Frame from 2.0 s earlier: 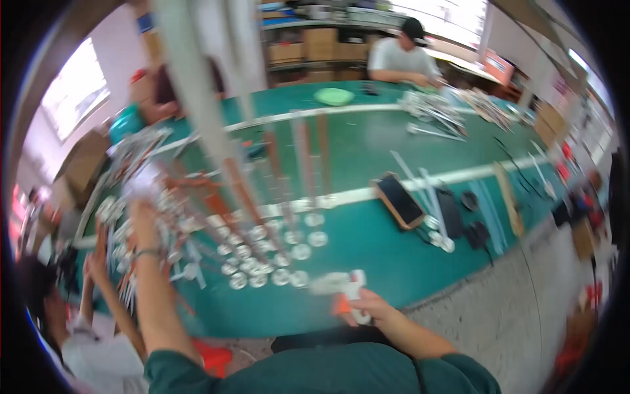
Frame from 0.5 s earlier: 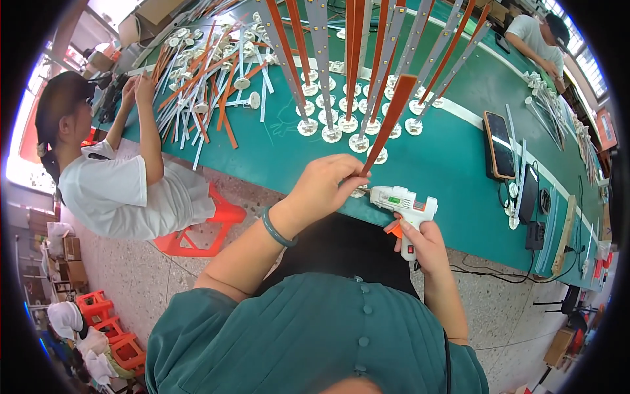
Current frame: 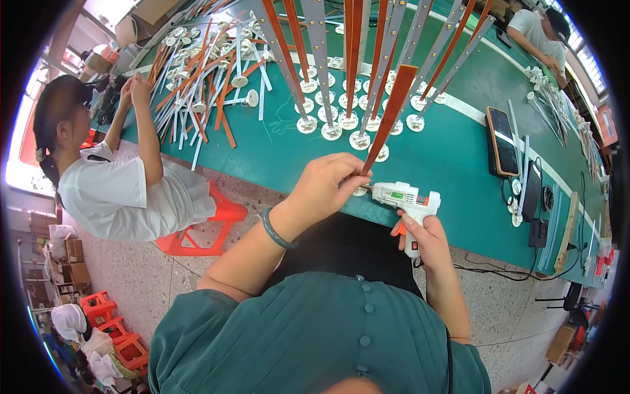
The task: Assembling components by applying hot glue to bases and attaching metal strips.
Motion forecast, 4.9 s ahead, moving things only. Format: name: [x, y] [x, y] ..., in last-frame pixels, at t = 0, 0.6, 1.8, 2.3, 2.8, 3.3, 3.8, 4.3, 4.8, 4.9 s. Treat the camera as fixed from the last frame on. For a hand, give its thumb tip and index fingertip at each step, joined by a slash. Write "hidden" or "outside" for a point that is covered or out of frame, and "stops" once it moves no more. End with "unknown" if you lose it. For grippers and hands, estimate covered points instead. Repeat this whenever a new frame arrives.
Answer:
white hot glue gun: [409, 204] [413, 205] [409, 203] [422, 200] [424, 200] [425, 200] [426, 200] [437, 202] stops
LED strip on round white base: [387, 123] [380, 123] [385, 141] [273, 93] [289, 83] [291, 76] stops
LED strip on round white base: hidden hidden hidden hidden hidden hidden hidden [223, 104] [226, 111] [211, 118]
left hand: [364, 180]/[364, 175] [360, 178]/[369, 172] [358, 181]/[371, 176] [303, 133]/[309, 125] [307, 128]/[314, 118] [296, 145]/[295, 120] [338, 208]/[346, 200] [206, 132]/[202, 134] [226, 115]/[230, 106] [215, 118]/[220, 106]
right hand: [406, 216]/[398, 212] [414, 218]/[403, 213] [406, 214]/[398, 212] [422, 217]/[410, 210] [425, 215]/[412, 208] unknown

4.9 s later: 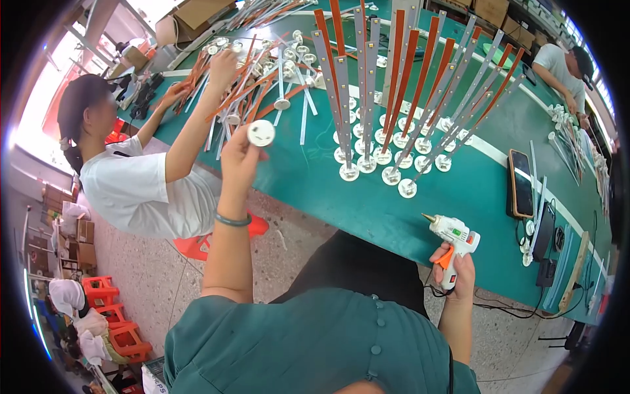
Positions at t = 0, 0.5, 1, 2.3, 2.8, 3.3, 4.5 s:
white hot glue gun: [456, 237] [458, 238] [430, 239] [418, 226] [422, 230] [419, 229] [435, 227]
LED strip on round white base: [254, 136] [219, 150] [389, 184] [402, 145] [355, 138] [384, 140] [274, 76]
left hand: [258, 137]/[264, 125] [292, 193]/[283, 187] [378, 207]/[378, 201] [378, 198]/[374, 194] [371, 202]/[378, 200] [369, 206]/[390, 195] [306, 131]/[311, 122]
right hand: [459, 253]/[445, 243] [459, 254]/[445, 243] [426, 257]/[419, 244] [412, 241]/[407, 236] [417, 245]/[412, 238] [415, 245]/[409, 239] [434, 247]/[424, 235]

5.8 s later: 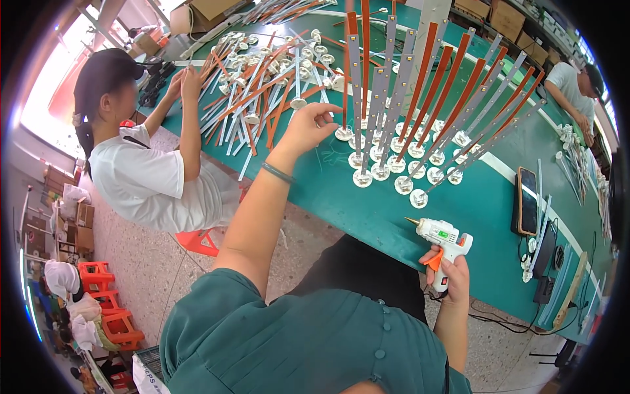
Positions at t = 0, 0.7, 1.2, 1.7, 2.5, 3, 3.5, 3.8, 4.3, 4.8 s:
white hot glue gun: [447, 241] [447, 240] [448, 236] [450, 232] [461, 250] [495, 262] stops
LED strip on round white base: [320, 113] [330, 95] [331, 55] [64, 41] [292, 221] [459, 178] [482, 195] [480, 209] [489, 170] [486, 152]
left hand: [336, 126]/[336, 111] [350, 101]/[343, 100] [327, 90]/[324, 95] [83, 28]/[84, 25] [294, 208]/[293, 194] [441, 217]/[447, 212] [443, 221]/[450, 217] [441, 224]/[448, 220] [456, 197]/[461, 187] [451, 198]/[462, 169]
right hand: [445, 260]/[435, 246] [444, 259]/[434, 245] [449, 255]/[439, 241] [451, 249]/[438, 248] [456, 269]/[448, 252] [493, 275]/[483, 263] [494, 277]/[484, 264] [494, 278]/[484, 264] [491, 276]/[481, 263] [489, 276]/[481, 263]

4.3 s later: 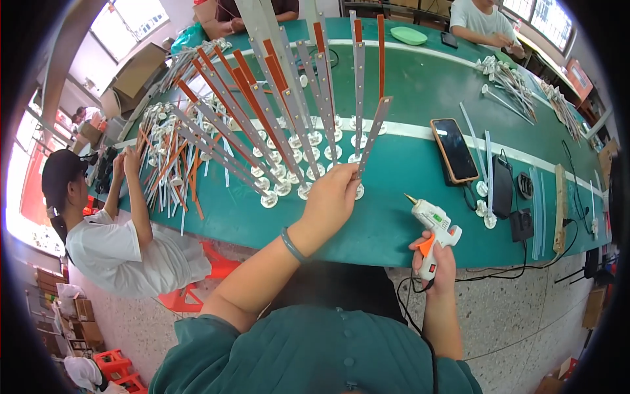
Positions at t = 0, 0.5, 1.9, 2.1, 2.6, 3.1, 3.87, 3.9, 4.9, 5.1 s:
white hot glue gun: [437, 225] [437, 225] [444, 224] [443, 223] [443, 223] [443, 223] [442, 222] [442, 222] [446, 224] [451, 219]
LED strip on round white base: [371, 141] [360, 126] [375, 136] stops
left hand: [357, 181]/[358, 170] [353, 184]/[350, 152] [306, 240]/[302, 220] [353, 227]/[343, 191] [355, 224]/[341, 193] [350, 230]/[342, 203] [347, 224]/[347, 201] [347, 223]/[347, 200] [209, 273]/[204, 259] [192, 278]/[188, 265]
right hand: [439, 240]/[425, 231] [437, 241]/[424, 232] [447, 239]/[435, 226] [445, 240]/[433, 227] [445, 240]/[431, 228] [445, 240]/[431, 228] [445, 239]/[431, 227] [445, 239]/[431, 227] [448, 243]/[436, 227] [449, 235]/[439, 220]

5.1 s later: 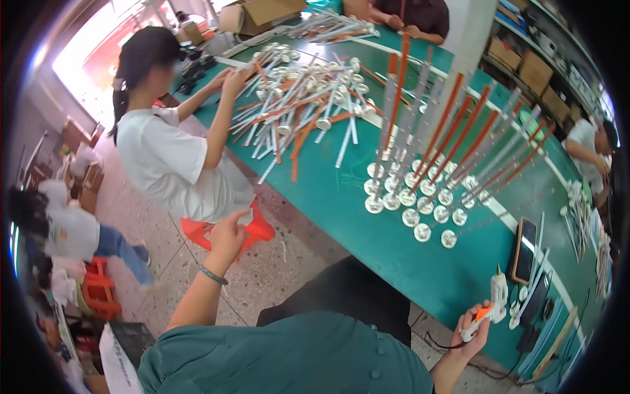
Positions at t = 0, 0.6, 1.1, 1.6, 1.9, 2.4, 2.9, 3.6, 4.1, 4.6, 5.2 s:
white hot glue gun: [495, 303] [500, 298] [502, 281] [502, 290] [501, 289] [499, 289] [465, 311] [469, 284] [470, 284] [469, 286] [433, 281]
LED strip on round white base: hidden hidden [318, 108] [399, 162] [463, 207] [437, 234] [429, 202] [439, 220] [441, 218] [443, 225] [433, 218]
left hand: [241, 226]/[245, 212] [336, 115]/[328, 113] [333, 150]/[335, 145] [393, 231]/[392, 225] [403, 255]/[403, 249] [406, 256]/[404, 250] [400, 246]/[400, 241] [408, 250]/[405, 243] [410, 249]/[408, 242] [407, 250]/[408, 244] [404, 247]/[400, 242]
right hand: [487, 316]/[486, 299] [493, 306]/[492, 292] [496, 302]/[491, 291] [497, 303]/[490, 292] [496, 303]/[490, 290] [495, 304]/[491, 288] [454, 325]/[452, 314] [457, 294]/[450, 287] [459, 293]/[449, 286] [455, 295]/[456, 282] [422, 295]/[418, 289]

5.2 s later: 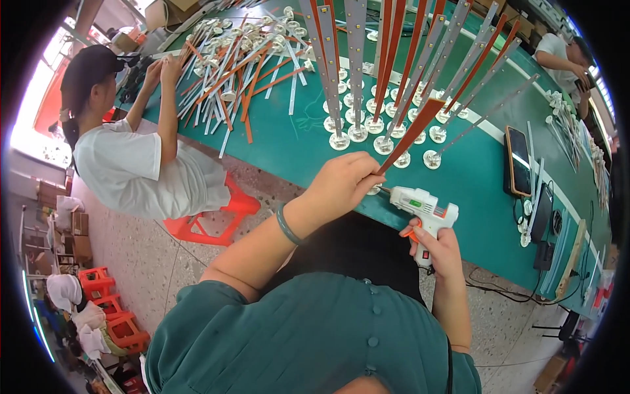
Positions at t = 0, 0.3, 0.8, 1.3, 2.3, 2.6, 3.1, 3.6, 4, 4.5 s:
white hot glue gun: [425, 211] [421, 206] [421, 205] [427, 206] [415, 203] stops
LED strip on round white base: [406, 141] [409, 137] [408, 135] [398, 171] [394, 148] [392, 139] [390, 138] [389, 136] [389, 136] [374, 128]
left hand: [382, 180]/[375, 175] [378, 179]/[377, 173] [379, 179]/[377, 174] [373, 178]/[377, 172] [369, 179]/[376, 175] [370, 178]/[376, 174] stops
right hand: [418, 228]/[412, 222] [412, 223]/[407, 218] [413, 219]/[408, 220] [421, 221]/[414, 219] [408, 218]/[402, 216] [408, 218]/[403, 220] [409, 219]/[406, 220] [408, 219]/[405, 220] [407, 221]/[403, 218] [405, 225]/[402, 220]

